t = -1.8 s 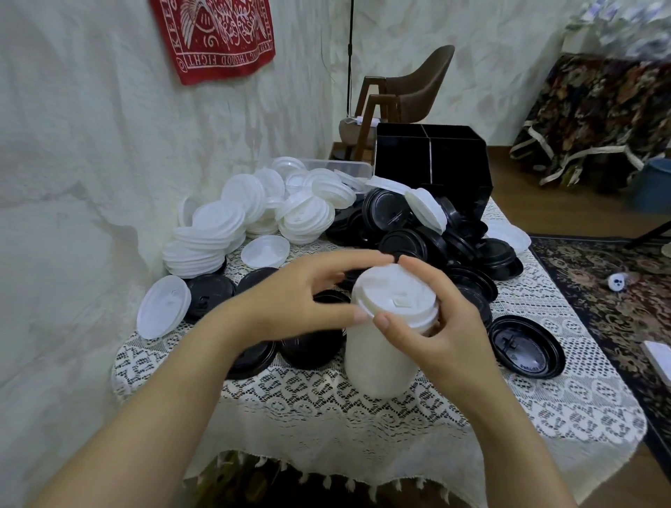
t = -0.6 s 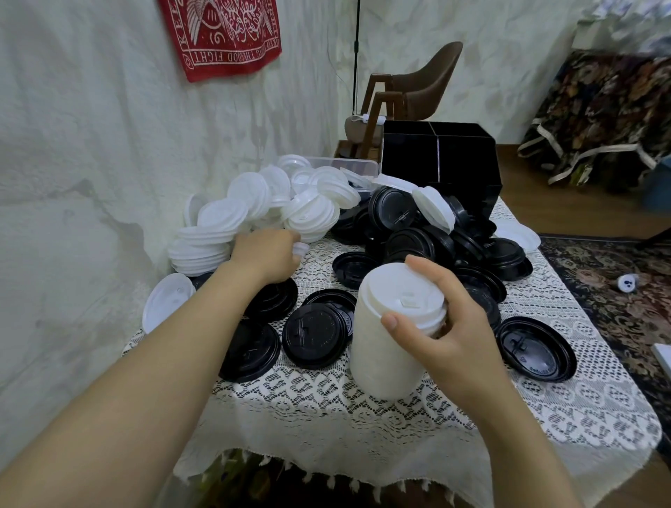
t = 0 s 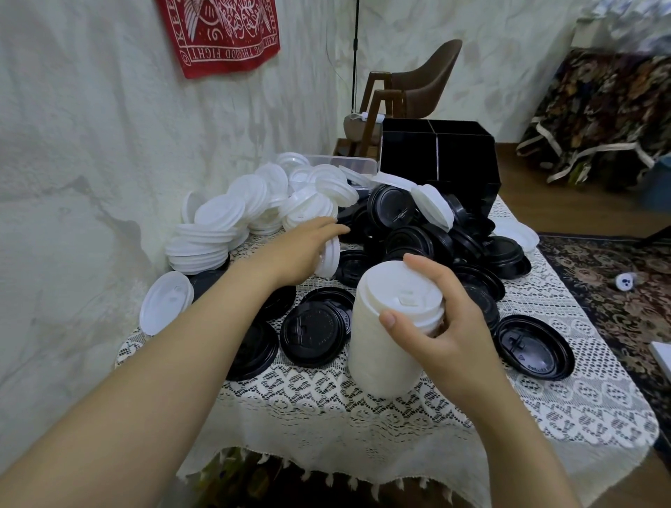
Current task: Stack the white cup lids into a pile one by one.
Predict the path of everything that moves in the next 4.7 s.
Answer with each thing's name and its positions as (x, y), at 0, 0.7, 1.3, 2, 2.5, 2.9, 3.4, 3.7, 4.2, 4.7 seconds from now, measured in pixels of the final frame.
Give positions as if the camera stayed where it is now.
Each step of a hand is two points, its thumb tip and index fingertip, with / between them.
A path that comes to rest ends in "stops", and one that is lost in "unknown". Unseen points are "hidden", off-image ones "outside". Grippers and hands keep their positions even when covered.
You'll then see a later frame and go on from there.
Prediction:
white cup lid: (328, 257) (348, 259) (348, 242) (396, 273) (404, 288) stops
white cup lid: (432, 207) (432, 207) (432, 207) (432, 207) (432, 207) (432, 207) (432, 207) (432, 207) (421, 215) (412, 224)
left hand: (307, 253)/(345, 228) (357, 282)/(338, 248) (354, 269)/(344, 224) (419, 315)/(414, 253) (436, 337)/(419, 270) (439, 338)/(423, 275) (439, 333)/(410, 255) stops
right hand: (384, 319)/(400, 258) (383, 320)/(399, 259) (384, 322)/(401, 260) (380, 328)/(409, 247) (403, 340)/(415, 250) (417, 304)/(408, 257) (421, 307)/(411, 260) (432, 262)/(432, 227) (429, 237)/(430, 212) (392, 228)/(428, 195)

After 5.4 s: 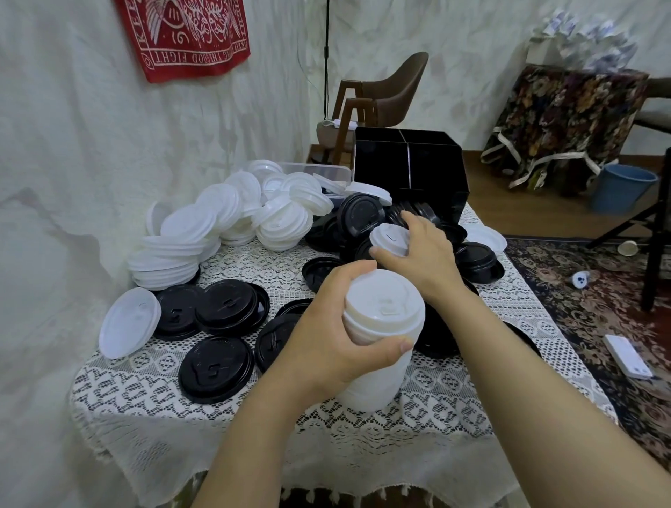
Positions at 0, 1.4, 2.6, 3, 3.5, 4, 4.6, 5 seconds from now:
white cup lid: (390, 241) (382, 297) stops
white cup lid: (369, 192) (369, 192) (369, 192) (369, 192) (358, 201) (355, 206) (362, 241) (354, 251)
left hand: (413, 350)/(384, 265) (408, 352)/(360, 253) (401, 337)/(379, 270) stops
right hand: (371, 246)/(403, 211) (378, 337)/(358, 270) (395, 262)/(384, 219) (368, 211)/(378, 178) (352, 213)/(362, 202) (350, 228)/(354, 193) (357, 253)/(340, 236) (345, 268)/(344, 228)

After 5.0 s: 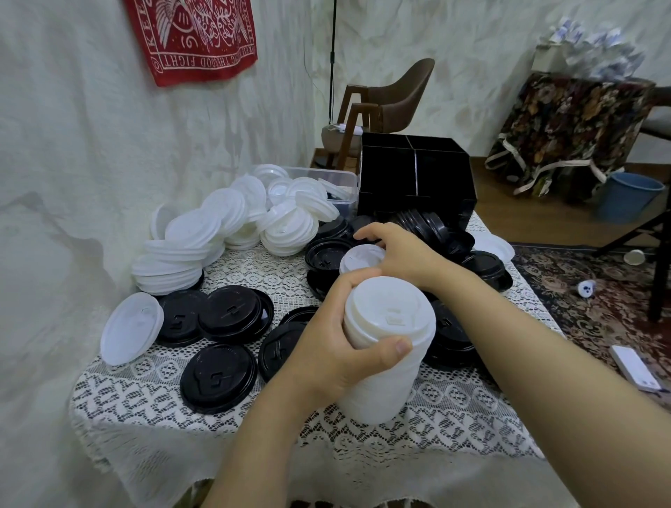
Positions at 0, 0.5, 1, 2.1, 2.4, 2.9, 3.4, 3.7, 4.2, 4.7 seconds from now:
white cup lid: (362, 260) (364, 258) (351, 257) (379, 229) (394, 270) (392, 305) stops
left hand: (410, 348)/(392, 279) (409, 348)/(391, 279) (412, 351)/(388, 279) (408, 355)/(386, 276) (406, 366)/(389, 283) (404, 368)/(388, 280) (411, 349)/(390, 264) (409, 345)/(393, 271) (377, 349)/(376, 274) (334, 274)/(336, 239)
right hand: (351, 275)/(350, 234) (351, 275)/(359, 222) (354, 271)/(363, 240) (371, 255)/(362, 202) (396, 301)/(368, 237) (393, 346)/(363, 279) (389, 348)/(364, 281) (388, 343)/(366, 281) (358, 357)/(373, 290) (364, 351)/(373, 292)

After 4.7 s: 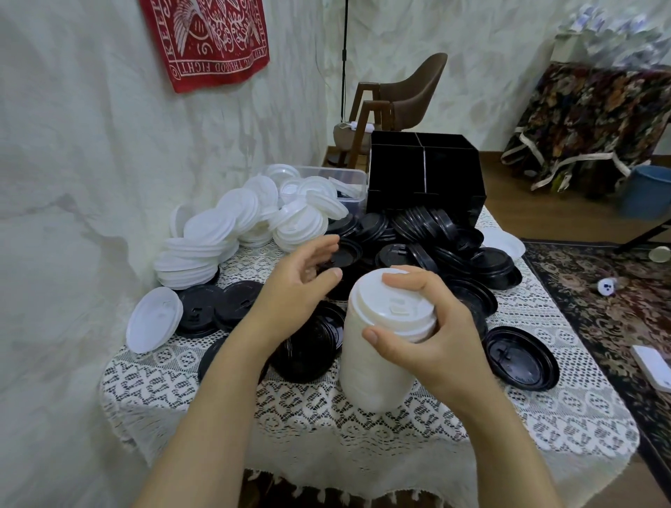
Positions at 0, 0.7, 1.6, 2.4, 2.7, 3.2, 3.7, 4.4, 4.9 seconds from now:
white cup lid: hidden (298, 221) (345, 248) (396, 293) (397, 294) (395, 293) (395, 293) (395, 293) hidden
white cup lid: hidden hidden hidden (309, 236) (309, 236) (309, 236) (315, 239) (331, 236) (391, 275)
left hand: (341, 270)/(343, 236) (298, 241)/(291, 220) (345, 279)/(353, 227) (404, 332)/(414, 278) (407, 329)/(409, 277) (348, 266)/(346, 221) (317, 261)/(315, 215) (349, 272)/(337, 212) (411, 323)/(414, 260)
right hand: (367, 341)/(377, 286) (367, 337)/(378, 283) (370, 341)/(393, 268) (393, 348)/(414, 253) (396, 315)/(396, 250) (380, 328)/(392, 264) (380, 331)/(390, 265) (383, 329)/(393, 263) (376, 338)/(397, 247)

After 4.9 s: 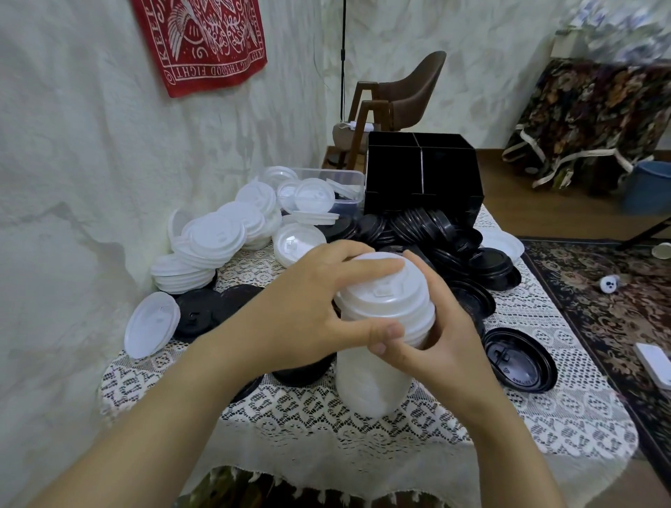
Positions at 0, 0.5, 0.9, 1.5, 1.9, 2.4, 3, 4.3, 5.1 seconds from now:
white cup lid: (383, 281) (391, 296) stops
white cup lid: (300, 242) (300, 242) (300, 242) (302, 243) (297, 245) (292, 242) (293, 237) (301, 250) (332, 256)
left hand: (403, 329)/(407, 264) (420, 345)/(416, 277) (388, 347)/(405, 262) (307, 268)/(309, 252) (302, 264)/(298, 261) (295, 273)/(293, 251) (296, 246)/(292, 239) (307, 268)/(284, 222) (339, 273)/(336, 234)
right hand: (369, 344)/(391, 251) (399, 330)/(404, 255) (375, 337)/(387, 266) (377, 339)/(388, 266) (380, 338)/(388, 265) (378, 336)/(387, 264) stops

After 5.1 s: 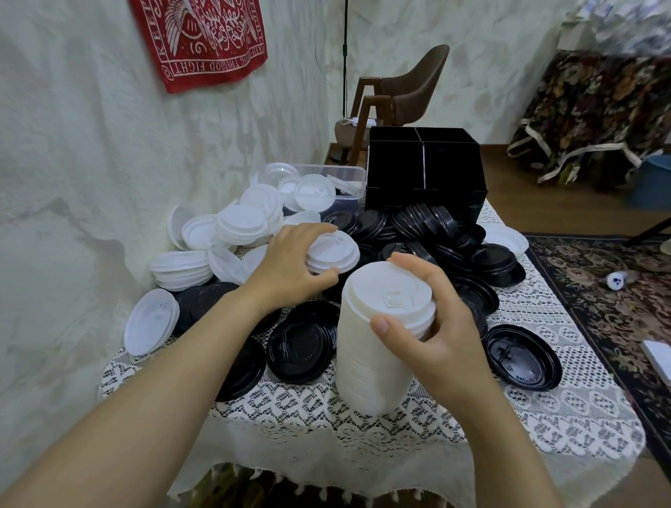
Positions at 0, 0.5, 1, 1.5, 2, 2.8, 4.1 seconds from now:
white cup lid: (331, 252) (336, 265) (336, 269) (331, 273) (325, 260) (385, 277) (389, 288)
left hand: (339, 270)/(337, 230) (351, 287)/(352, 251) (349, 287)/(338, 241) (340, 291)/(333, 248) (339, 283)/(323, 232) (413, 321)/(411, 259) (347, 296)/(363, 243)

